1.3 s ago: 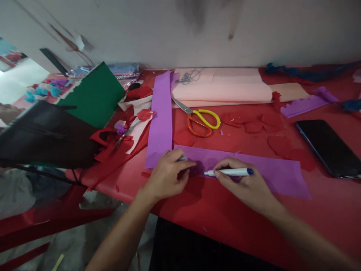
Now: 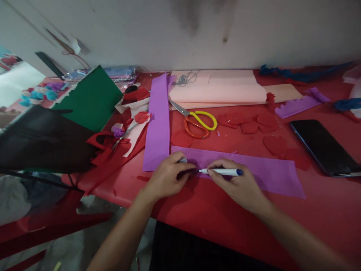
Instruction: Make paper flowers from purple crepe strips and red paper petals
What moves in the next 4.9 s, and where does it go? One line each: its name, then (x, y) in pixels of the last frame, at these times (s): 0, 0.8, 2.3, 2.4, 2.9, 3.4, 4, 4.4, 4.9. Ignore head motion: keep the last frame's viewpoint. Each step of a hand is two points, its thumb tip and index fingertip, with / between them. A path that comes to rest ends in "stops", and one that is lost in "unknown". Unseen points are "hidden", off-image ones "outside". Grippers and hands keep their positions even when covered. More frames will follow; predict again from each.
white marker with blue end: (222, 172) (229, 175) (229, 173) (230, 174) (228, 172) stops
small marker cap: (183, 160) (183, 160) (191, 158) stops
left hand: (188, 171)/(199, 166) (187, 171)/(198, 167) (194, 170)/(207, 168) stops
right hand: (210, 170)/(207, 171) (217, 173)/(216, 177) (218, 172)/(216, 175) (217, 173)/(216, 175) (216, 171)/(215, 174) stops

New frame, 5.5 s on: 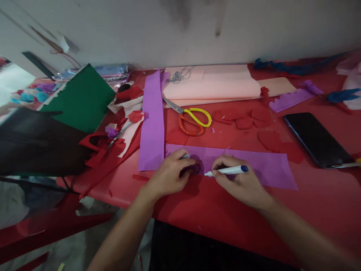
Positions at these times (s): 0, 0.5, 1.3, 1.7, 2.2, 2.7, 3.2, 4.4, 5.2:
white marker with blue end: (227, 171) (236, 171) (229, 171) (230, 168) (235, 171) (236, 171) (234, 170) (250, 170) (280, 158)
small marker cap: (186, 157) (193, 150) (192, 153) (192, 152) (192, 152) (192, 152) (193, 152) (192, 151) hidden
left hand: (187, 170)/(202, 164) (194, 162)/(207, 160) (194, 167)/(207, 161) (193, 167)/(207, 160) (194, 167)/(208, 159) (199, 168)/(209, 161) (197, 169)/(208, 161) (198, 166)/(207, 160) (169, 124)/(176, 121)
right hand: (215, 171)/(216, 175) (222, 170)/(221, 172) (216, 170)/(215, 172) (218, 166)/(216, 167) (222, 170)/(223, 175) (223, 169)/(222, 173) (223, 169)/(222, 173) (234, 167)/(234, 172) (261, 155)/(260, 151)

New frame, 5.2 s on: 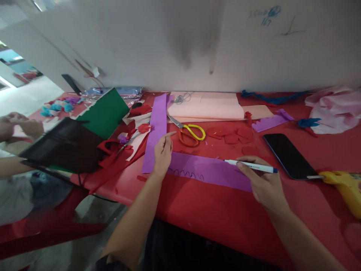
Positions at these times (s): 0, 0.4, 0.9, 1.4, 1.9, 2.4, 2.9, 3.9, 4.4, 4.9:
white marker with blue end: (252, 166) (240, 173) (228, 176) (224, 178) (225, 174) (224, 178) (225, 175) (233, 178) (233, 175) (240, 177)
left hand: (170, 135)/(176, 133) (172, 139)/(174, 140) (200, 172)/(207, 167) (197, 175)/(207, 169) (198, 175)/(208, 169) (198, 176)/(208, 169) (198, 176)/(208, 170) (205, 176)/(213, 172) stops
right hand: (237, 163)/(238, 160) (230, 170)/(227, 169) (219, 175)/(218, 177) (216, 176)/(215, 179) (217, 173)/(216, 176) (215, 176)/(214, 179) (217, 173)/(216, 175) (223, 177)/(223, 180) (225, 173)/(224, 176) (231, 177)/(232, 180)

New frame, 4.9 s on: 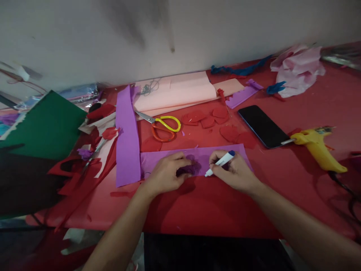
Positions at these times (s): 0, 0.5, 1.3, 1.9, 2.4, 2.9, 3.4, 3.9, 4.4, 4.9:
white marker with blue end: (220, 163) (225, 165) (224, 162) (238, 162) (233, 165) (234, 160) (249, 163) (243, 164) (243, 160) (260, 163)
left hand: (187, 173)/(196, 165) (195, 169)/(206, 164) (196, 171)/(208, 164) (198, 170)/(209, 165) (203, 171)/(213, 166) (204, 171)/(215, 164) (203, 170)/(214, 166) (211, 170)/(220, 162) stops
right hand: (211, 165)/(213, 169) (216, 165)/(216, 168) (215, 162)/(214, 165) (227, 163)/(228, 167) (223, 166)/(223, 168) (224, 161)/(224, 163) (235, 163)/(236, 168) (232, 164)/(232, 168) (234, 160)/(232, 162) (247, 163)/(248, 167)

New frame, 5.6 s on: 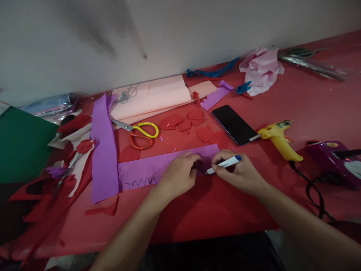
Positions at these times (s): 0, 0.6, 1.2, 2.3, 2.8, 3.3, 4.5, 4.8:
white marker with blue end: (225, 164) (224, 163) (227, 160) (229, 161) (232, 161) (226, 165) (233, 159) (234, 158)
left hand: (192, 169)/(204, 164) (199, 172)/(204, 163) (200, 175)/(204, 165) (199, 174)/(205, 163) (199, 171)/(206, 163) (197, 172)/(206, 164) (204, 173)/(212, 163) (204, 172)/(213, 163)
right hand: (214, 165)/(214, 168) (215, 164)/(215, 166) (216, 161)/(217, 165) (218, 162)/(218, 165) (221, 161)/(221, 164) (216, 165)/(216, 167) (223, 159)/(223, 163) (224, 159)/(223, 162)

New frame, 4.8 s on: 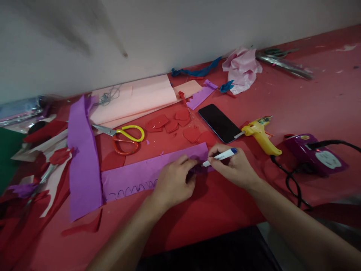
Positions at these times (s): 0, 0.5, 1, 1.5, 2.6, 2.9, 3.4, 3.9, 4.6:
white marker with blue end: (219, 157) (220, 156) (224, 158) (225, 157) (225, 153) (228, 152) (226, 152) stops
right hand: (210, 159)/(210, 162) (211, 157)/(210, 160) (216, 161)/(216, 165) (217, 158)/(217, 162) (216, 156)/(216, 158) (219, 154)/(219, 158) (218, 155)/(217, 158) stops

